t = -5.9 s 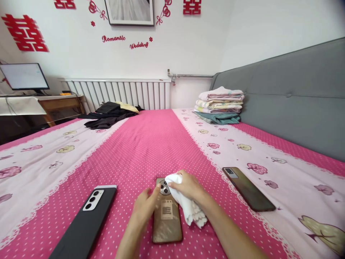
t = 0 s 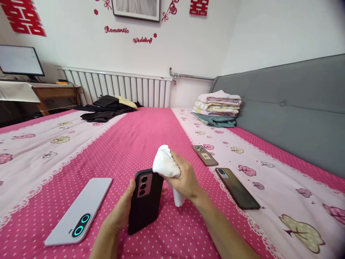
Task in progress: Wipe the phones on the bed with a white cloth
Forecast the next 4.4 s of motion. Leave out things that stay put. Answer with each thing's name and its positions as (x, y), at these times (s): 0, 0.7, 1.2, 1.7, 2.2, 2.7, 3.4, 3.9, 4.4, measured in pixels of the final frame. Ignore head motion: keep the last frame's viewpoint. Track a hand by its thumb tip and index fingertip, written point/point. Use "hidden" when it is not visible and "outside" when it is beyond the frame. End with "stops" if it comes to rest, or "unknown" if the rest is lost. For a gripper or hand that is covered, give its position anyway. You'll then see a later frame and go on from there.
white cloth: (167, 167) (161, 172) (164, 163) (156, 182) (157, 217) (152, 230) (151, 197) (158, 209) (161, 192)
black phone with silver camera: (146, 201) (148, 206) (147, 199) (146, 199) (143, 194) (146, 192) (153, 197) (134, 188) (136, 191)
left hand: (136, 177)/(158, 184) (148, 177)/(164, 183) (143, 173)/(163, 185) (138, 172)/(155, 172) (132, 171)/(154, 174) (136, 171)/(156, 177) (144, 169)/(159, 177) (116, 170)/(146, 167) (120, 170)/(147, 165)
right hand: (161, 173)/(166, 151) (156, 184)/(155, 154) (163, 169)/(162, 149) (155, 188)/(147, 169) (160, 228)/(143, 210) (159, 244)/(138, 224) (156, 205)/(141, 184) (155, 230)/(144, 195) (155, 206)/(150, 178)

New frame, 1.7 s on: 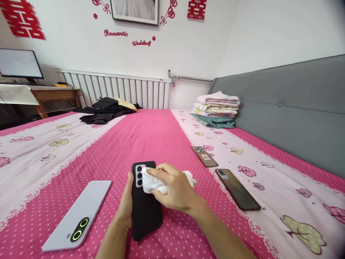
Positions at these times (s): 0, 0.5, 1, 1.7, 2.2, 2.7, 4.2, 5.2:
white cloth: (156, 183) (157, 220) (153, 234) (151, 199) (159, 211) (161, 194) (172, 170) (163, 187)
black phone with silver camera: (146, 201) (143, 196) (146, 194) (153, 200) (133, 190) (136, 193) (161, 218) (150, 204)
left hand: (138, 174)/(155, 174) (132, 173)/(154, 176) (136, 173)/(156, 179) (144, 171)/(159, 178) (115, 172)/(145, 168) (119, 172)/(147, 167) (161, 180)/(178, 197) (138, 171)/(158, 171)
right hand: (155, 190)/(147, 170) (161, 231)/(143, 213) (160, 247)/(138, 227) (156, 207)/(141, 186) (156, 233)/(144, 198) (155, 208)/(150, 180) (163, 174)/(167, 151) (156, 197)/(155, 173)

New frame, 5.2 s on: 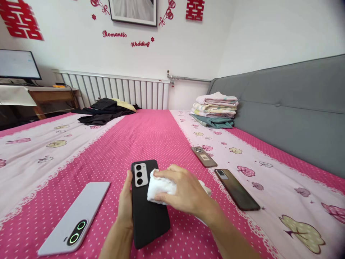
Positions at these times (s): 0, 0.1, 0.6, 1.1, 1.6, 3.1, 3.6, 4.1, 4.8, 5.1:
white cloth: (162, 188) (160, 191) (156, 217) (147, 233) (159, 216) (178, 170) (176, 172) stops
black phone with silver camera: (149, 205) (146, 203) (136, 193) (147, 190) (135, 194) (165, 210) (166, 211) (166, 211) (162, 208) (158, 205)
left hand: (136, 172)/(157, 171) (132, 173)/(154, 172) (122, 174)/(146, 172) (132, 174)/(155, 173) (121, 174)/(145, 170) (152, 174)/(172, 176) (156, 175)/(175, 181) (156, 175)/(173, 180) (149, 174)/(168, 176) (143, 174)/(163, 175)
right hand: (155, 198)/(154, 174) (154, 203)/(152, 178) (151, 242)/(142, 207) outside/(130, 226) (157, 242)/(144, 206) (171, 166)/(173, 149) (170, 169)/(171, 151) (167, 172)/(169, 153) stops

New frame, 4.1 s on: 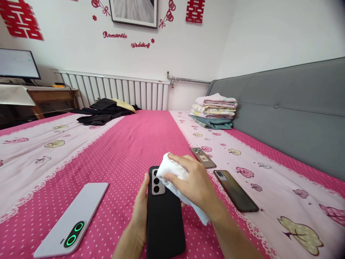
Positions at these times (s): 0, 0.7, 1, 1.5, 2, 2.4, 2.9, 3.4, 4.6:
white cloth: (172, 174) (174, 173) (174, 174) (175, 174) (174, 179) (187, 213) (157, 234) (187, 179) hidden
black phone with silver camera: (164, 212) (161, 209) (157, 206) (155, 204) (152, 201) (125, 190) (123, 189) (180, 151) (207, 159)
lavender phone with glowing camera rings: (75, 218) (75, 218) (75, 218) (75, 218) (75, 218) (75, 218) (75, 218) (75, 218) (85, 215)
left hand: (155, 176)/(172, 181) (148, 175)/(167, 178) (141, 175)/(162, 176) (138, 176)/(159, 175) (133, 175)/(155, 174) (96, 182)/(123, 164) (96, 182)/(122, 164) (117, 172)/(110, 170) (113, 194)/(78, 201)
right hand: (166, 173)/(168, 154) (168, 172)/(170, 154) (168, 173)/(170, 155) (169, 175)/(169, 157) (168, 177)/(168, 161) (169, 190)/(162, 189) (140, 192)/(136, 202) (185, 154)/(186, 162) unknown

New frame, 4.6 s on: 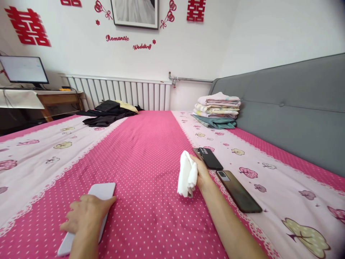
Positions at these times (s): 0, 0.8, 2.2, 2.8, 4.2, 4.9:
white cloth: hidden (177, 168) hidden (177, 182) (175, 167) (173, 171)
lavender phone with glowing camera rings: (92, 212) (154, 180) (138, 174) (121, 181) (157, 195) (155, 197)
left hand: (117, 193)/(85, 199) (164, 186)/(151, 173) (129, 177)/(139, 157) (91, 177)/(117, 161) (158, 173)/(171, 168) (158, 173)/(172, 169)

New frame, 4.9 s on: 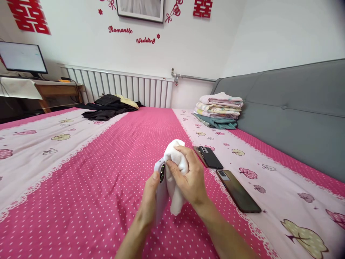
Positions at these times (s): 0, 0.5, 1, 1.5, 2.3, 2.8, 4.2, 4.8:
white cloth: (176, 167) (172, 170) (163, 182) (165, 204) (161, 194) (164, 201) (176, 195) (182, 184)
lavender phone with glowing camera rings: (161, 191) (159, 190) (145, 184) (136, 179) (146, 174) (145, 174) (143, 186) (157, 191)
left hand: (160, 168)/(174, 165) (151, 166)/(167, 166) (131, 162)/(153, 161) (113, 163)/(140, 158) (133, 165)/(154, 166) (127, 165)/(151, 167) (119, 162)/(147, 160) (146, 167)/(165, 174)
right hand: (171, 161)/(174, 149) (167, 165)/(169, 154) (156, 181)/(155, 170) (155, 204)/(155, 192) (150, 197)/(151, 180) (156, 203)/(155, 189) (160, 177)/(163, 165) (173, 161)/(176, 153)

